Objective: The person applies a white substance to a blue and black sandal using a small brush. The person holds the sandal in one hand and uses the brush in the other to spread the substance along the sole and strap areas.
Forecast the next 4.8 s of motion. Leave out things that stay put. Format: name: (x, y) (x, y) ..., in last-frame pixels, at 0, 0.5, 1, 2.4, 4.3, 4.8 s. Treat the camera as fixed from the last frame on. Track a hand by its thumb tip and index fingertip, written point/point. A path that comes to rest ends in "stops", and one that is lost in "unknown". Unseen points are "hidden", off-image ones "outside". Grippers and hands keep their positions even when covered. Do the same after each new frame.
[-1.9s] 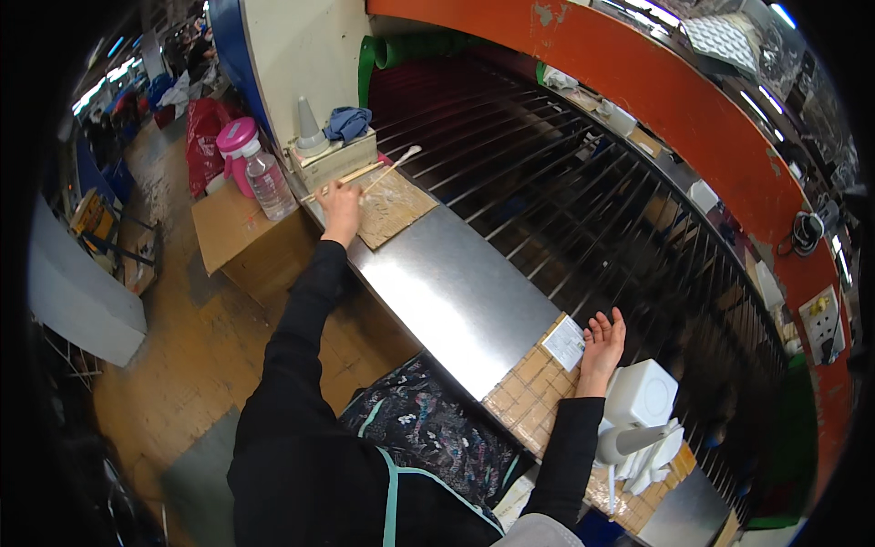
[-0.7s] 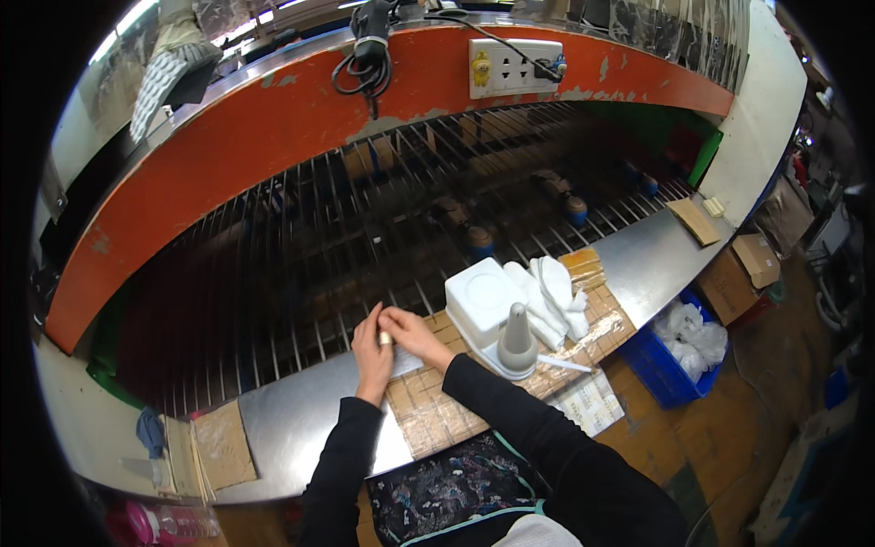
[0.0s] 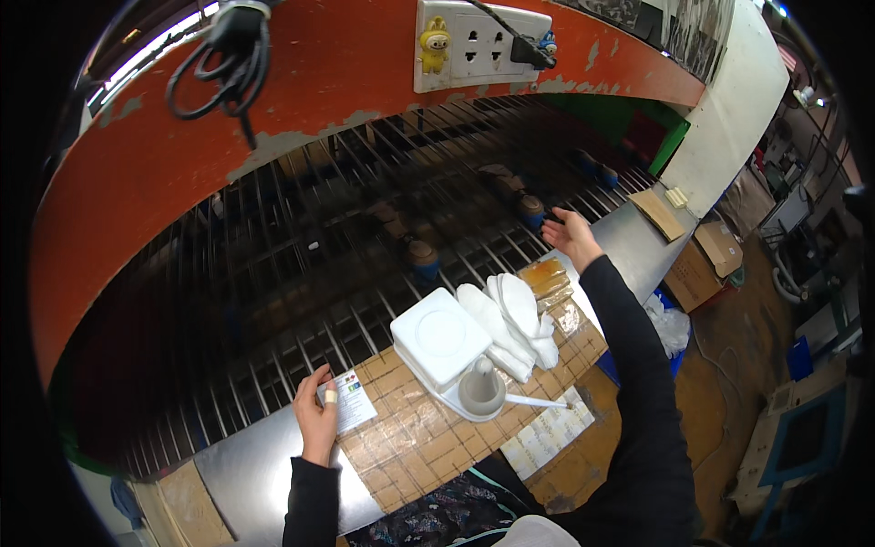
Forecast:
blue and black sandal with cork sole: (406, 239) (406, 239) (394, 238) (350, 449) (347, 452) (344, 455)
blue and black sandal with cork sole: (515, 196) (495, 177) (435, 144) hidden hidden hidden
grey plastic cone cap: (481, 387) (481, 387) (481, 387) (481, 388) (603, 307) (603, 307)
small white brush: (535, 402) (535, 402) (535, 402) hidden (501, 397) (501, 386)
left hand: (330, 384)/(327, 368) (332, 394)/(328, 380) (335, 392)/(330, 375) (326, 459)/(348, 420) (330, 456)/(353, 425) unknown
right hand: (556, 206)/(551, 207) (500, 170)/(508, 173) (409, 279)/(406, 237) (490, 396)/(491, 356) (529, 392)/(526, 389) (525, 384)/(525, 380)

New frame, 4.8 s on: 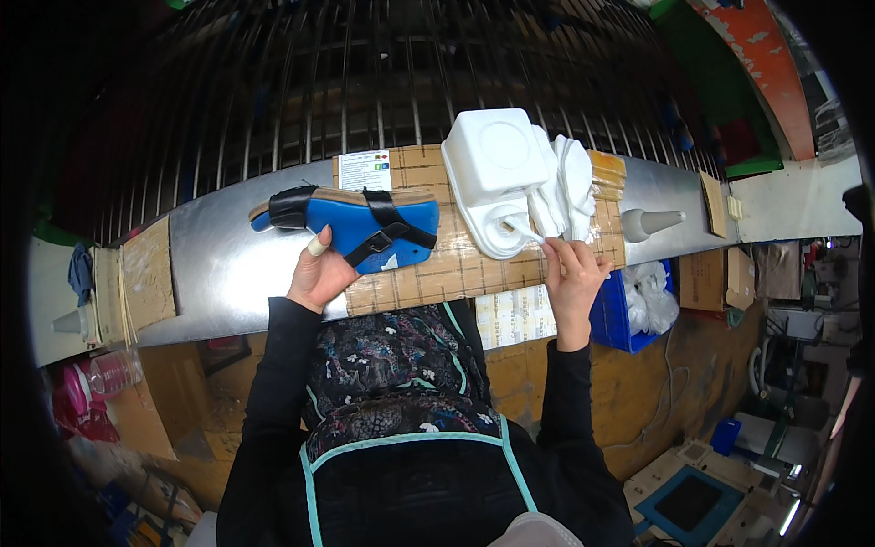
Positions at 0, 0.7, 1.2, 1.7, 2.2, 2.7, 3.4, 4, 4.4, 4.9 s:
blue and black sandal with cork sole: (345, 228) (340, 227) (263, 235) (239, 276) (258, 282) (288, 290) (301, 294) (315, 291) (318, 285) (375, 282)
small white brush: (529, 234) (547, 242) (528, 233) (529, 231) (529, 232) (532, 230) (530, 231) (537, 235) (537, 237) (540, 246)
right hand: (548, 247)/(551, 243) (561, 260)/(564, 253) (545, 240)/(549, 238) (546, 241)/(550, 238) (545, 240)/(548, 236) (548, 239)/(553, 239) (548, 237)/(552, 238) (551, 240)/(555, 240) (553, 240)/(556, 245) (548, 253)/(552, 252)

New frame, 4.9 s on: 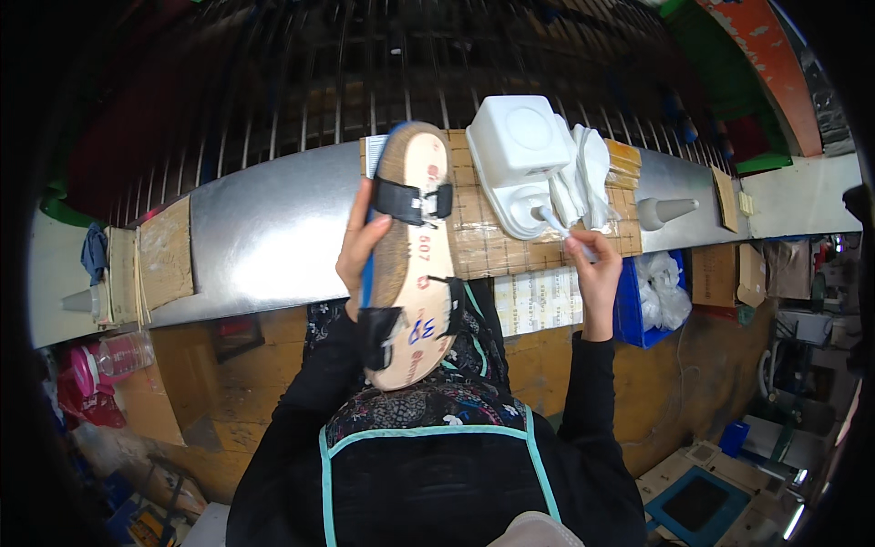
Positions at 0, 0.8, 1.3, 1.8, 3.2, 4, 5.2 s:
blue and black sandal with cork sole: (407, 254) (407, 241) (405, 248) hidden (402, 246) (400, 240) (394, 242)
small white brush: (562, 230) (451, 222) (461, 162) (464, 172) (453, 180) (440, 186) (448, 237)
right hand: (570, 236)/(573, 235) (466, 239)/(466, 220) (475, 181)/(479, 162) (477, 188)/(481, 171) (468, 195)/(473, 178) (458, 201)/(461, 187) (466, 248)/(468, 232)

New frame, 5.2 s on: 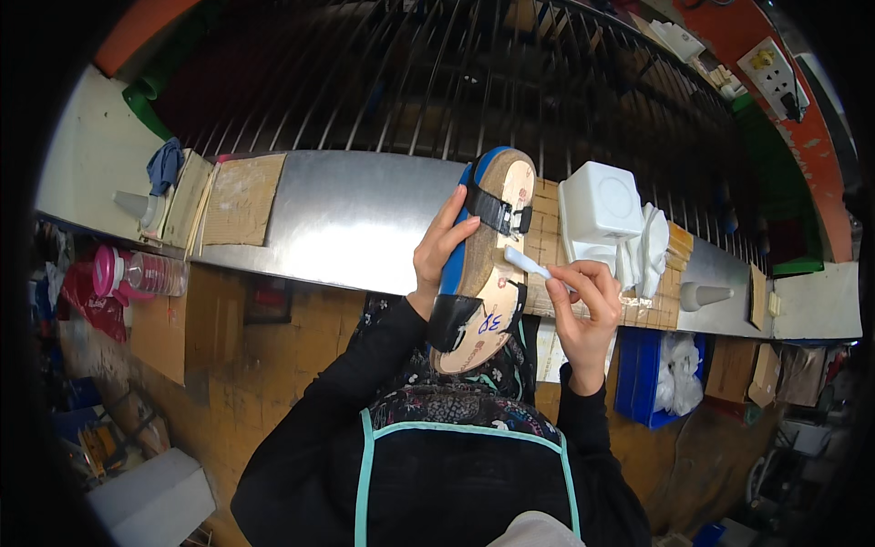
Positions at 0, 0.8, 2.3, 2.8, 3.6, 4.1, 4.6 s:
blue and black sandal with cork sole: (484, 260) (481, 264) (456, 250) (446, 234) (481, 246) (482, 253) (483, 258)
small white brush: (535, 268) (554, 202) (614, 288) (607, 278) (646, 263) (529, 252) (545, 213)
left hand: (489, 249)/(471, 218) (475, 247)/(464, 215) (425, 236)/(413, 205) (410, 231)/(395, 201) (478, 235)/(479, 209) (477, 237)/(479, 212) (475, 247)/(477, 228)
right hand: (546, 281)/(552, 268) (564, 228)/(570, 213) (624, 304)/(627, 303) (622, 291)/(624, 289) (640, 280)/(648, 274) (535, 274)/(540, 259) (552, 236)/(556, 222)

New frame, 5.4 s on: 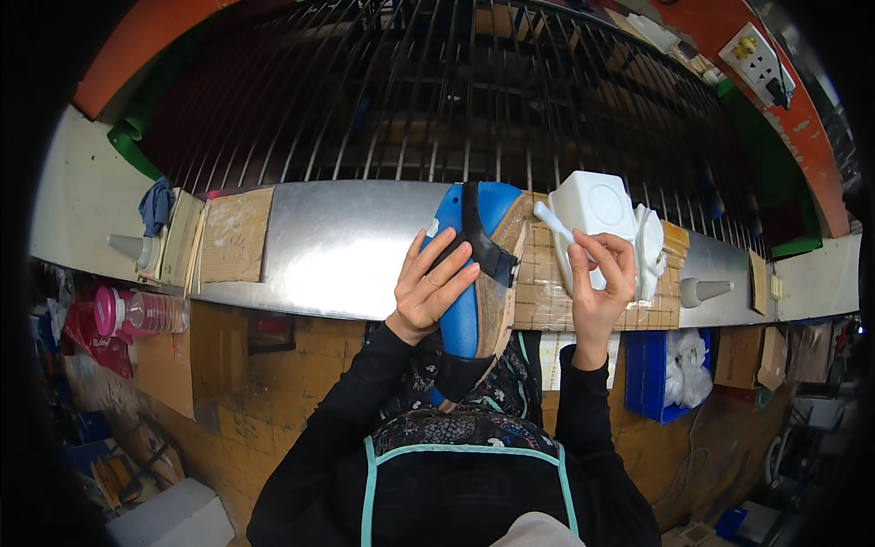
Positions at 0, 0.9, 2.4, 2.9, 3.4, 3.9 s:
blue and black sandal with cork sole: (480, 287) (484, 288) (477, 284) (476, 284) (474, 282) (461, 277)
small white brush: (559, 228) (564, 238) (539, 269) (537, 266) (533, 278) (517, 293)
left hand: (471, 282)/(476, 266) (476, 278)/(487, 263) (477, 275)/(486, 254) (477, 275)/(484, 253) (474, 265)/(472, 241) (464, 265)/(459, 240)
right hand: (570, 247)/(576, 232) (575, 256)/(584, 241) (558, 278)/(561, 262) (560, 276)/(562, 259) (546, 285)/(549, 266) (531, 306)/(532, 293)

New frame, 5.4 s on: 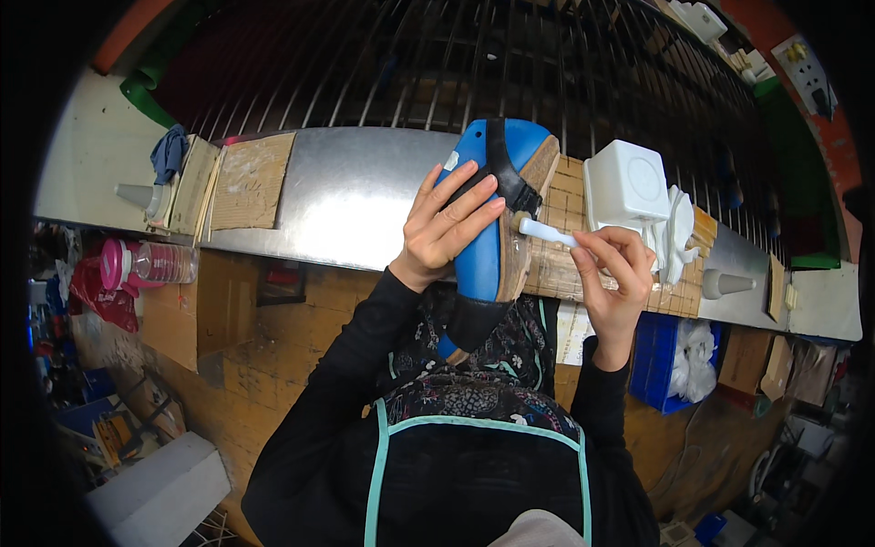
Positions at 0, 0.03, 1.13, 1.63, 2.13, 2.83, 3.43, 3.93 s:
blue and black sandal with cork sole: (495, 232) (495, 233) (491, 214) (489, 209) (486, 203) (485, 198) stops
small white brush: (554, 235) (554, 236) (550, 247) (543, 252) (550, 245) (546, 259) (542, 239) (540, 254)
left hand: (493, 224)/(502, 201) (493, 221)/(502, 199) (492, 196)/(496, 170) unknown
right hand: (572, 250)/(578, 234) (572, 248)/(578, 233) (564, 258)/(569, 244) (556, 264)/(562, 249) (561, 252)/(569, 237) (559, 277)/(560, 265) (554, 258)/(560, 245) (547, 268)/(555, 253)

